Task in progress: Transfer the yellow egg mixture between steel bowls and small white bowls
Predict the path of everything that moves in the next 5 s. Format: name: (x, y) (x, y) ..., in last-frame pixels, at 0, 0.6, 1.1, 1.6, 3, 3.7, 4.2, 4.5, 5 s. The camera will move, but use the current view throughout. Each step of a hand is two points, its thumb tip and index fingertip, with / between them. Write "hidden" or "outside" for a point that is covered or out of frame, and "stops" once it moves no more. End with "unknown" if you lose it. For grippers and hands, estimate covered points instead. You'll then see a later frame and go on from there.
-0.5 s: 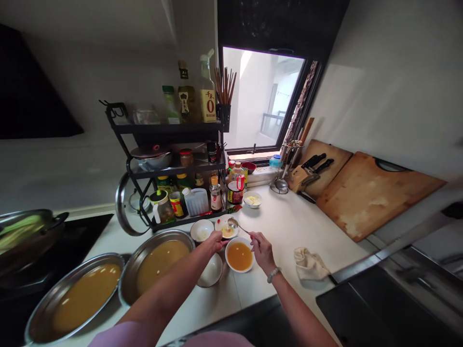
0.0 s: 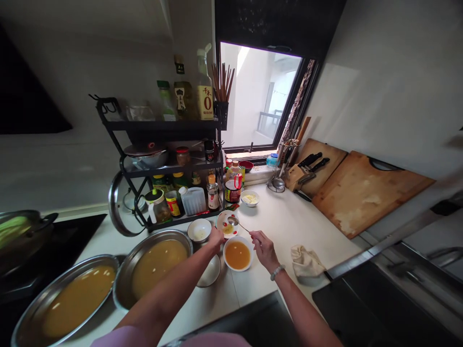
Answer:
small steel ladle: (242, 227) (244, 227) (223, 228) (191, 258) (249, 269) (171, 280) (242, 271) (246, 277) (252, 272)
left hand: (228, 226)/(222, 224) (224, 228)/(220, 226) (200, 253)/(202, 254) (119, 328)/(121, 330) (128, 306)/(128, 291) (127, 303)/(122, 289) (126, 305)/(121, 289) (126, 304)/(121, 289) (131, 303)/(122, 289)
right hand: (255, 238)/(248, 235) (262, 223)/(260, 225) (245, 222)/(243, 225) (211, 271)/(203, 268) (272, 275)/(274, 275) (186, 298)/(185, 288) (256, 287)/(257, 279) (265, 285)/(267, 282) (276, 281)/(279, 280)

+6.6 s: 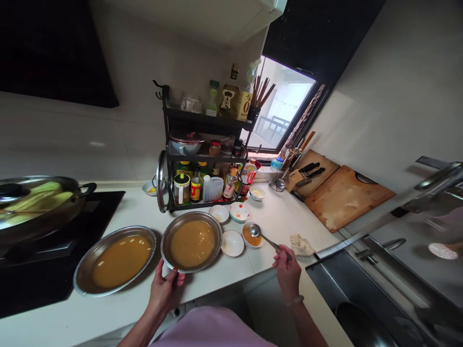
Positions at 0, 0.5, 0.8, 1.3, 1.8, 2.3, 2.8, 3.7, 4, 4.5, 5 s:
small steel ladle: (268, 241) (272, 245) (274, 243) (245, 235) (235, 232) (266, 244) (272, 242) (242, 233) (267, 243) (272, 246) (268, 240)
right hand: (281, 248)/(278, 246) (292, 247)/(291, 250) (295, 246)/(294, 247) (270, 238)/(268, 239) (257, 252)/(250, 247) (280, 249)/(279, 248) (292, 244)/(291, 246) (260, 252)/(255, 247) (278, 251)/(277, 249) (291, 248)/(291, 250) (289, 243)/(288, 244)

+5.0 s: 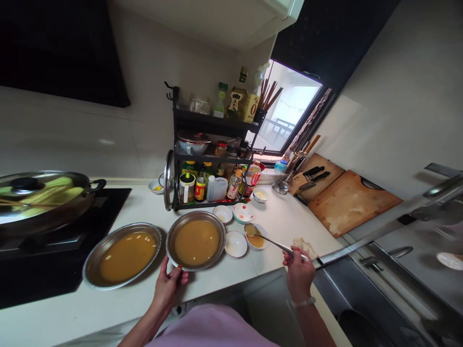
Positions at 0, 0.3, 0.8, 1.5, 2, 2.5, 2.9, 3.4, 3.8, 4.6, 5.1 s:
small steel ladle: (272, 242) (246, 238) (249, 233) (273, 247) (267, 240) (233, 240) (268, 241) (274, 249) (273, 244) (242, 235) (269, 247)
right hand: (293, 246)/(292, 247) (269, 243)/(267, 243) (269, 252)/(263, 247) (294, 252)/(293, 253) (289, 245)/(288, 246) (251, 253)/(245, 249) (279, 254)/(276, 249) (292, 252)/(292, 254) (294, 247)/(293, 249) (262, 256)/(256, 251) (285, 252)/(283, 252)

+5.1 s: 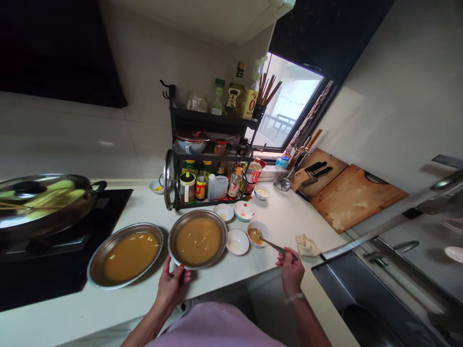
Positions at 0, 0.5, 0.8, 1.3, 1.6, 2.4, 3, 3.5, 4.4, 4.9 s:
small steel ladle: (271, 245) (277, 242) (271, 239) (233, 238) (256, 233) (276, 245) (256, 237) (233, 237) (275, 245) (263, 237)
right hand: (287, 249)/(285, 249) (297, 246)/(296, 248) (292, 242)/(290, 243) (251, 254)/(245, 249) (272, 250)/(268, 245) (295, 249)/(295, 251) (278, 241)/(276, 242) (252, 263)/(244, 256) (294, 248)/(294, 250) (285, 241)/(283, 242)

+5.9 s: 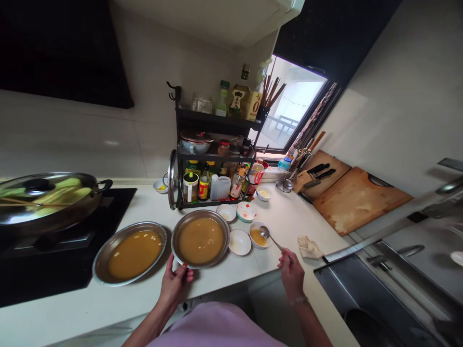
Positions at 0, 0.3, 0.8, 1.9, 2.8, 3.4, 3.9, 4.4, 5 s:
small steel ladle: (275, 242) (274, 248) (278, 243) (269, 236) (277, 244) (239, 234) (260, 236) (277, 247) (286, 241)
left hand: (188, 262)/(173, 254) (188, 262)/(173, 253) (187, 263)/(173, 254) (186, 262)/(173, 254) (188, 261)/(173, 254) (189, 260)/(175, 254) (189, 261)/(180, 255) (191, 273)/(191, 271) (212, 291)/(213, 287)
right hand: (284, 252)/(282, 250) (292, 251)/(291, 253) (298, 246)/(297, 248) (284, 249)/(279, 244) (297, 247)/(296, 249) (259, 240)/(257, 238) (273, 253)/(269, 248) (294, 252)/(290, 251) (306, 241)/(301, 242)

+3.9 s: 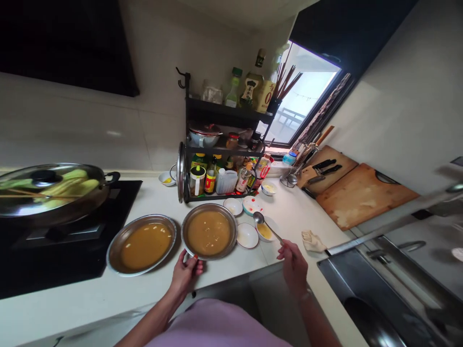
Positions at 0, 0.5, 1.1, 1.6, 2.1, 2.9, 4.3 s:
small steel ladle: (271, 231) (286, 242) (295, 236) (263, 231) (269, 225) (287, 218) (298, 236)
left hand: (200, 254)/(189, 247) (202, 264)/(202, 262) (223, 282)/(223, 278) (225, 285)/(224, 283) (238, 278)/(236, 279) (269, 239)/(264, 238) (271, 242)/(261, 233)
right hand: (285, 248)/(280, 242) (303, 246)/(297, 245) (315, 237)/(310, 237) (281, 228)/(274, 228) (285, 234)/(276, 231) (302, 226)/(294, 223) (321, 237)/(315, 236)

